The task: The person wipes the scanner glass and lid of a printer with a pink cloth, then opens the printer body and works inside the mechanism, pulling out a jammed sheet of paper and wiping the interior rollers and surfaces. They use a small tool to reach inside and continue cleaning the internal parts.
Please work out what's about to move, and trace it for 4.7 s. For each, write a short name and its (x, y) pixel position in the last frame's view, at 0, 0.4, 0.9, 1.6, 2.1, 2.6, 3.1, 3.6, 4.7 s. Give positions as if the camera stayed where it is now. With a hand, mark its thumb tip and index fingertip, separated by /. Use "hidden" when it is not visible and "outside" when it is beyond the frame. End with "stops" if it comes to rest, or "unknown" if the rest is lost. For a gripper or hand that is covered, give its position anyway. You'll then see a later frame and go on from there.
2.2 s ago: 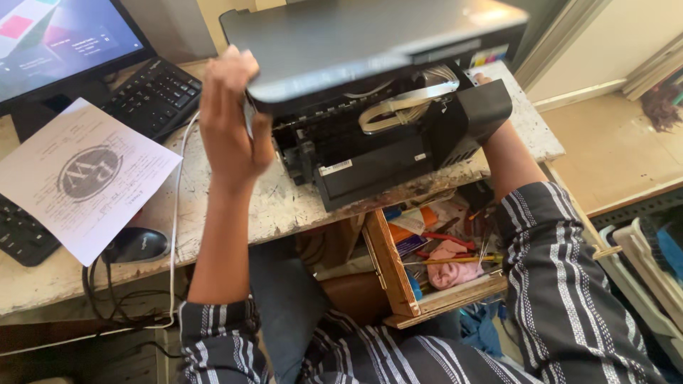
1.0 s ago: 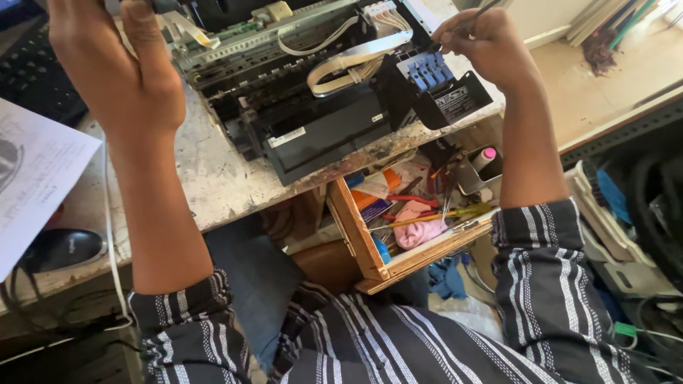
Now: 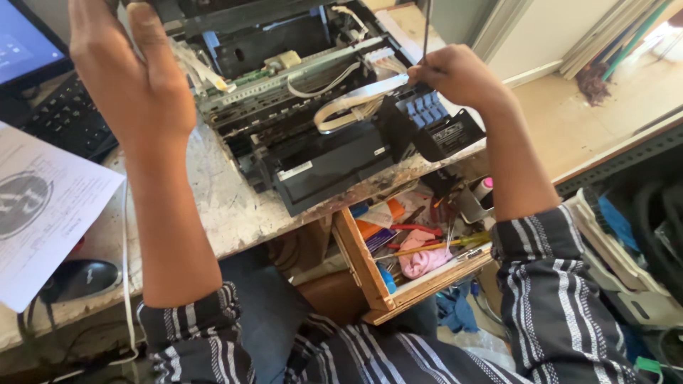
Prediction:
printer scanner lid unit: (219, 6) (215, 8) (201, 23) (250, 5) stops
thin dark metal rod tool: (427, 32) (419, 38) (424, 40) (396, 43) stops
black cable with plug: hidden hidden hidden (173, 105) (175, 105) (183, 104) (159, 52) (181, 60) (179, 59)
left hand: (140, 14)/outside outside (157, 35)/outside (159, 91)/(144, 98) (158, 110)/(156, 105) (184, 113)/(160, 103) (179, 55)/(171, 53) (196, 50)/(198, 47) (196, 50)/(204, 57)
right hand: (414, 72)/(417, 77) (407, 71)/(414, 79) (412, 72)/(415, 78) (296, 162)/(303, 155) (260, 164)/(265, 139) stops

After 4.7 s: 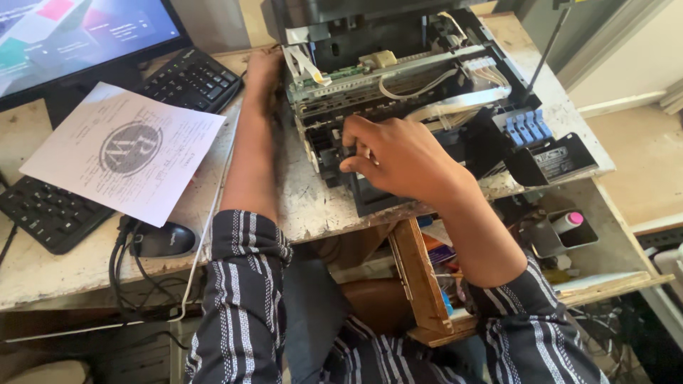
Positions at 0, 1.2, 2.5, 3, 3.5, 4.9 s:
black cable with plug: (273, 49) (258, 52) (256, 51) (268, 49) (263, 51) (262, 53)
left hand: (290, 43)/(295, 50) (280, 40)/(289, 49) (280, 48)/(279, 63) (286, 45)/(296, 48) (288, 50)/(291, 64) (282, 55)/(283, 63)
right hand: (342, 165)/(354, 142) (341, 169)/(351, 144) (341, 176)/(351, 145) (504, 89)/(493, 71) (493, 98)/(479, 78) (345, 147)/(363, 124)

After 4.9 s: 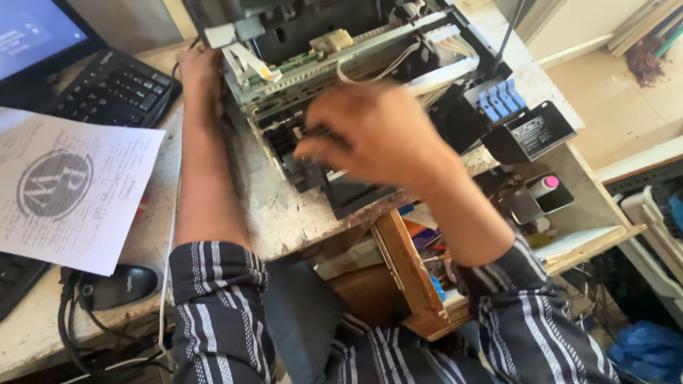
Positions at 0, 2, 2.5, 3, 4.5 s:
black cable with plug: (195, 43) (209, 43) (205, 45) stops
left hand: (219, 42)/(223, 52) (224, 27)/(238, 45) (222, 26)/(227, 46) (221, 28)/(228, 50) (225, 28)/(230, 45)

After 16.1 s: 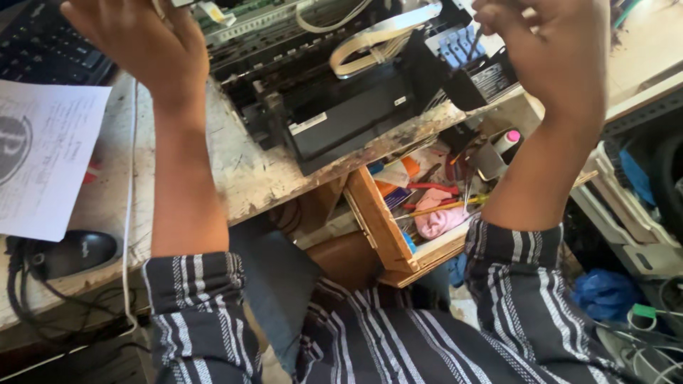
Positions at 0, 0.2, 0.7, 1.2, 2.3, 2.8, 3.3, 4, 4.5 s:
thin dark metal rod tool: (480, 32) (485, 30) (482, 9) outside outside outside outside outside outside
left hand: outside outside outside outside outside outside outside outside (183, 9)/outside
right hand: (486, 22)/(478, 17) (488, 11)/(486, 14) outside outside outside (455, 4)/outside outside/(459, 3) (444, 25)/(448, 18) outside

